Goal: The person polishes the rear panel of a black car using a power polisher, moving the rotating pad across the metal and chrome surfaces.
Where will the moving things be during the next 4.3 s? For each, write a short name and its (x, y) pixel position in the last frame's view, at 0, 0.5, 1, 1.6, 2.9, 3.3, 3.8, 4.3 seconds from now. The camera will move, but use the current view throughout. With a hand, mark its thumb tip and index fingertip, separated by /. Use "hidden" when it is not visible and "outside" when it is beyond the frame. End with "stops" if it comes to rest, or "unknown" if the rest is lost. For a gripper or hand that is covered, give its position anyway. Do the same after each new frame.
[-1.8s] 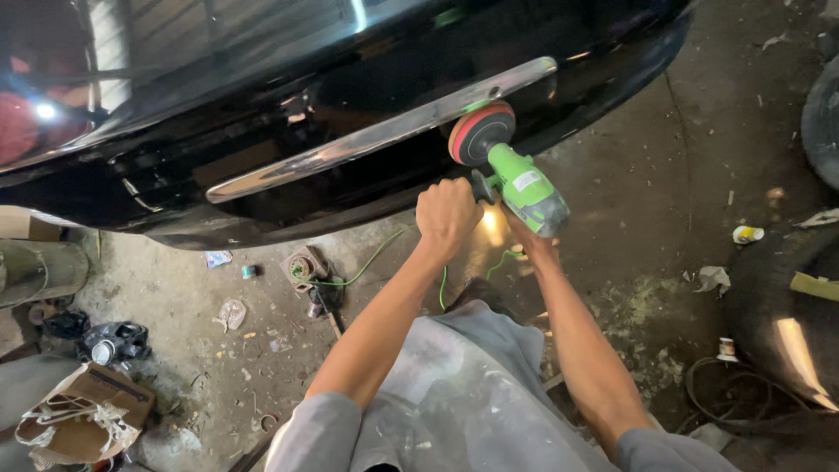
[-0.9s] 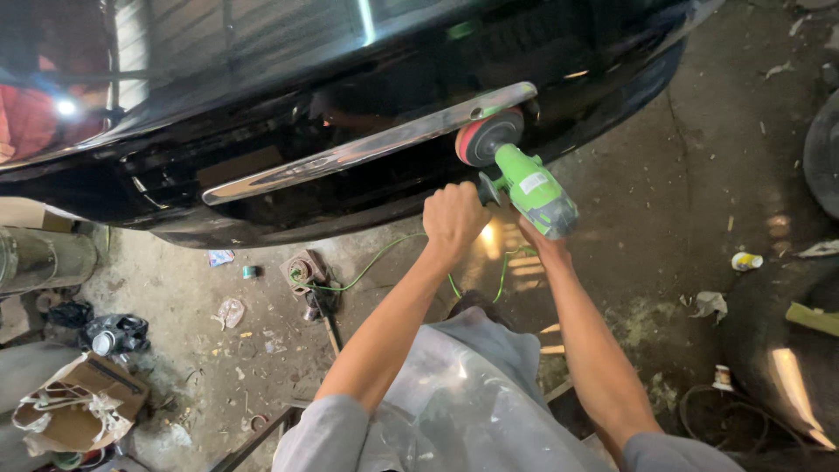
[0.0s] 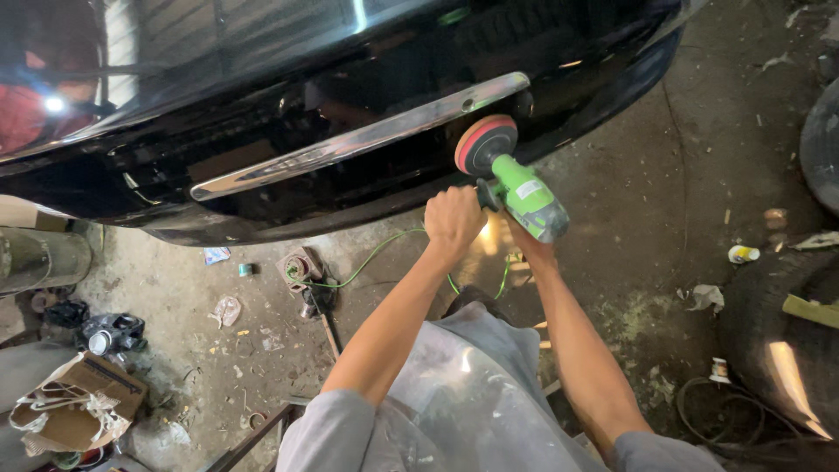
green power polisher with red pad: (516, 184) (508, 172) (425, 191) (474, 195) (438, 218) (381, 236) (371, 222) (354, 224)
left hand: (481, 207)/(466, 206) (468, 202)/(451, 200) (401, 226)/(388, 223) (447, 225)/(427, 226) (420, 251)/(401, 254) (359, 271)/(350, 268) (352, 255)/(341, 255) (343, 255)/(335, 248)
right hand: (503, 202)/(506, 198) (501, 195)/(503, 194) (443, 211)/(446, 205) (478, 224)/(484, 216) (451, 247)/(460, 240) (403, 264)/(419, 260) (385, 256)/(399, 243) (370, 240)/(385, 232)

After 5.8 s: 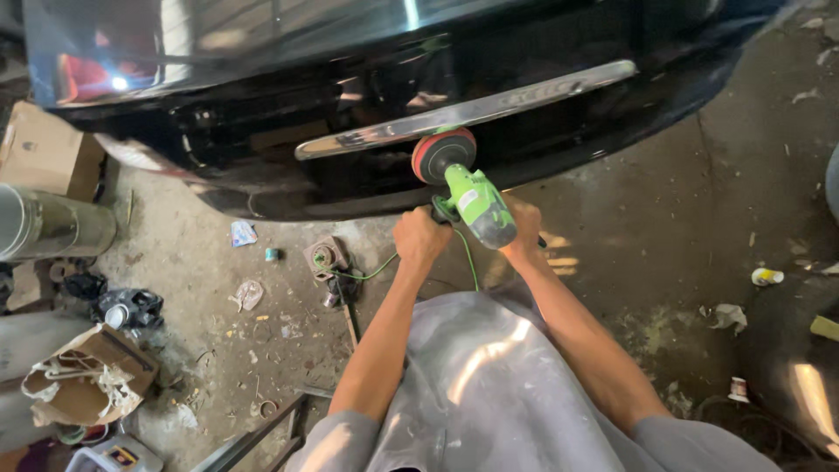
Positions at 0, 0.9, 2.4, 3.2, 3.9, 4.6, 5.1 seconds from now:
green power polisher with red pad: (469, 191) (546, 177) (484, 208) (399, 209) (400, 197) (400, 199) (396, 208)
left hand: (448, 218)/(435, 216) (521, 205)/(494, 202) (456, 241)/(444, 238) (374, 246)/(369, 245) (376, 230)/(375, 231) (371, 236)/(373, 235) (367, 239)/(367, 240)
right hand: (484, 209)/(492, 206) (539, 202)/(547, 205) (490, 236)/(499, 228) (404, 234)/(406, 220) (399, 232)/(402, 229) stops

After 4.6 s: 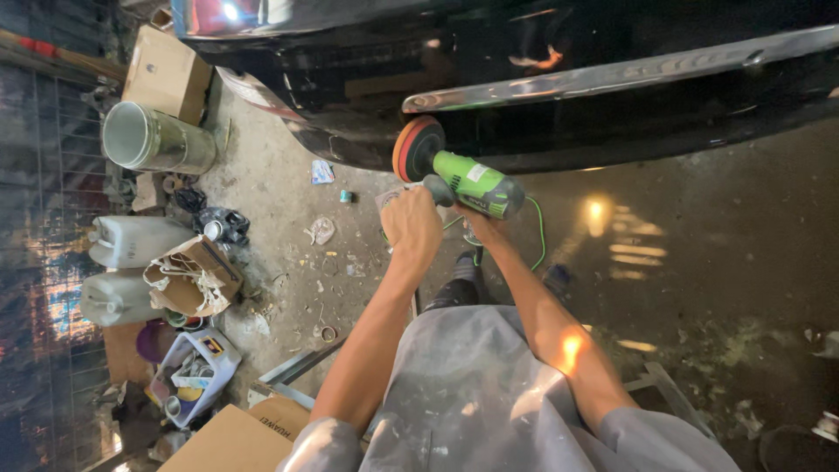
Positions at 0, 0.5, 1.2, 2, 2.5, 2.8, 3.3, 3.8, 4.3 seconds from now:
green power polisher with red pad: (459, 173) (454, 182) (482, 179) (450, 189) (440, 198) (471, 197) (561, 188) (531, 194) (541, 178)
left hand: (422, 210)/(424, 210) (418, 213)/(418, 213) (447, 212)/(439, 204) (427, 216)/(418, 212) (422, 224)/(413, 220) (447, 226)/(439, 218) (520, 218)/(507, 215) (495, 220)/(488, 209) (500, 207)/(491, 196)
right hand: (454, 208)/(460, 201) (452, 211)/(458, 203) (491, 213)/(498, 204) (461, 218)/(471, 198) (446, 222)/(462, 207) (479, 223)/(491, 208) (559, 213)/(575, 199) (531, 221)/(559, 198) (533, 209)/(555, 188)

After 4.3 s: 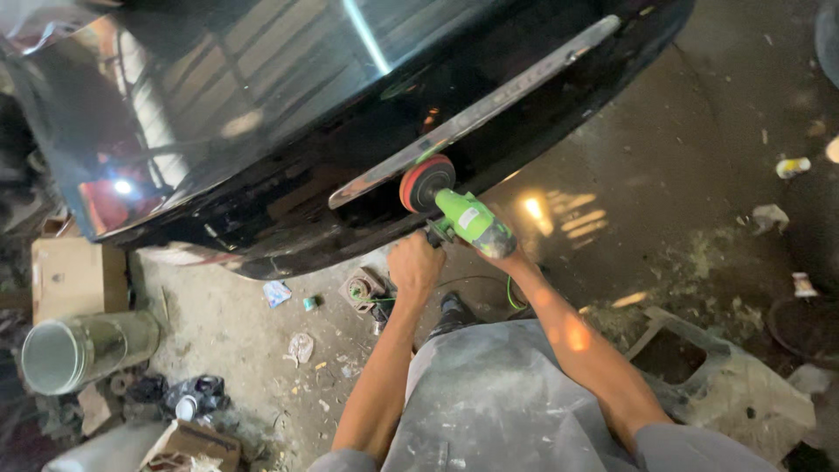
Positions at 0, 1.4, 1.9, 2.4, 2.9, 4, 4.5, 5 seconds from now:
green power polisher with red pad: (459, 212) (544, 152) (542, 152) (538, 150) (543, 154) (549, 165) stops
left hand: (437, 253)/(426, 246) (515, 188)/(498, 187) (516, 183)/(499, 183) (513, 179)/(502, 175) (514, 181)/(503, 172) (523, 199)/(509, 191) (523, 193)/(505, 193) (521, 199)/(506, 200)
right hand: (466, 240)/(475, 214) (553, 164)/(560, 156) (553, 164)/(562, 157) (561, 157)/(571, 150) (561, 162)/(574, 157) (557, 186)/(562, 171) (553, 174)/(562, 162) (555, 176)/(560, 166)

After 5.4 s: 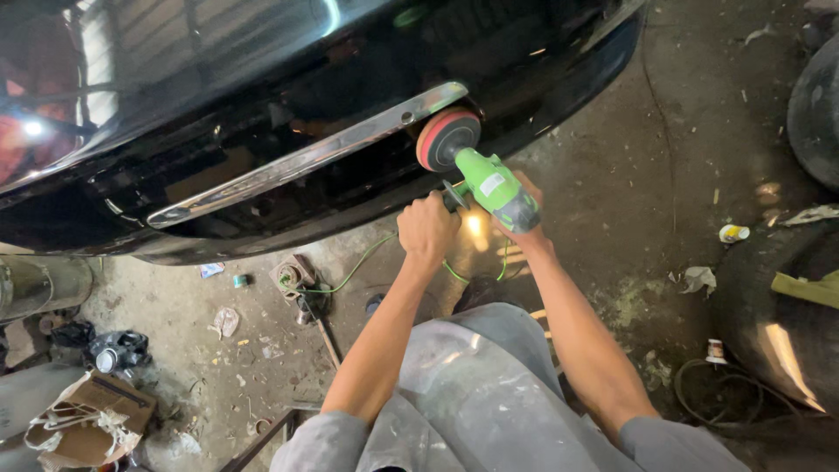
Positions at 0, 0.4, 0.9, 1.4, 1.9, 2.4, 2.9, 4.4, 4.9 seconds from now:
green power polisher with red pad: (482, 176) (488, 180) (483, 183) (484, 180) (487, 184) (488, 187) (500, 182) (485, 191) (426, 219)
left hand: (451, 211)/(439, 208) (457, 213)/(446, 205) (458, 210)/(448, 199) (457, 206)/(449, 197) (459, 214)/(444, 212) (458, 217)/(447, 215) (468, 215)/(456, 216) (448, 225)/(442, 226) (401, 253)/(389, 253)
right hand: (489, 193)/(492, 185) (490, 199)/(496, 185) (489, 208)/(498, 190) (494, 206)/(505, 184) (492, 208)/(502, 192) (491, 204)/(505, 195) (503, 199)/(518, 192) (480, 213)/(487, 206) (430, 239)/(433, 232)

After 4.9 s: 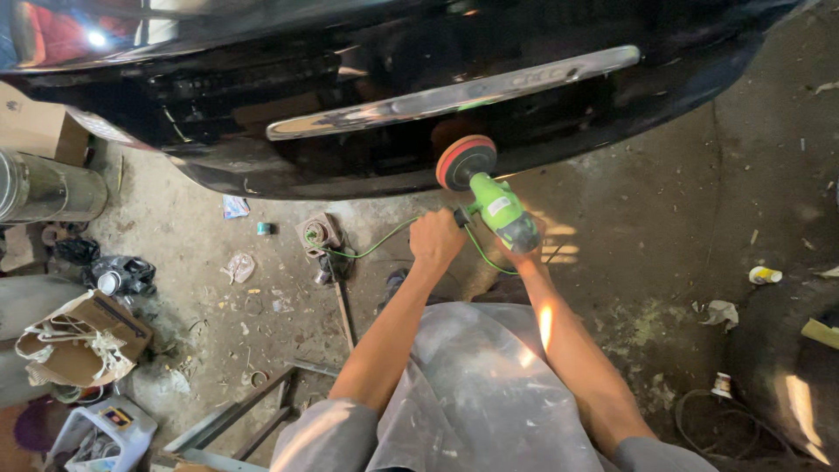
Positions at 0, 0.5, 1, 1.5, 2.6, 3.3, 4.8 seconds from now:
green power polisher with red pad: (492, 199) (428, 209) (455, 212) (471, 218) (438, 222) (357, 229) (321, 216)
left hand: (460, 228)/(447, 227) (402, 239)/(392, 229) (427, 239)/(413, 231) (441, 241)/(432, 233) (409, 252)/(400, 243) (334, 257)/(325, 253) (312, 245)/(301, 238)
right hand: (492, 220)/(495, 214) (443, 228)/(445, 223) (459, 229)/(463, 219) (475, 238)/(481, 223) (445, 250)/(454, 236) (367, 248)/(372, 241) (332, 234)/(338, 217)

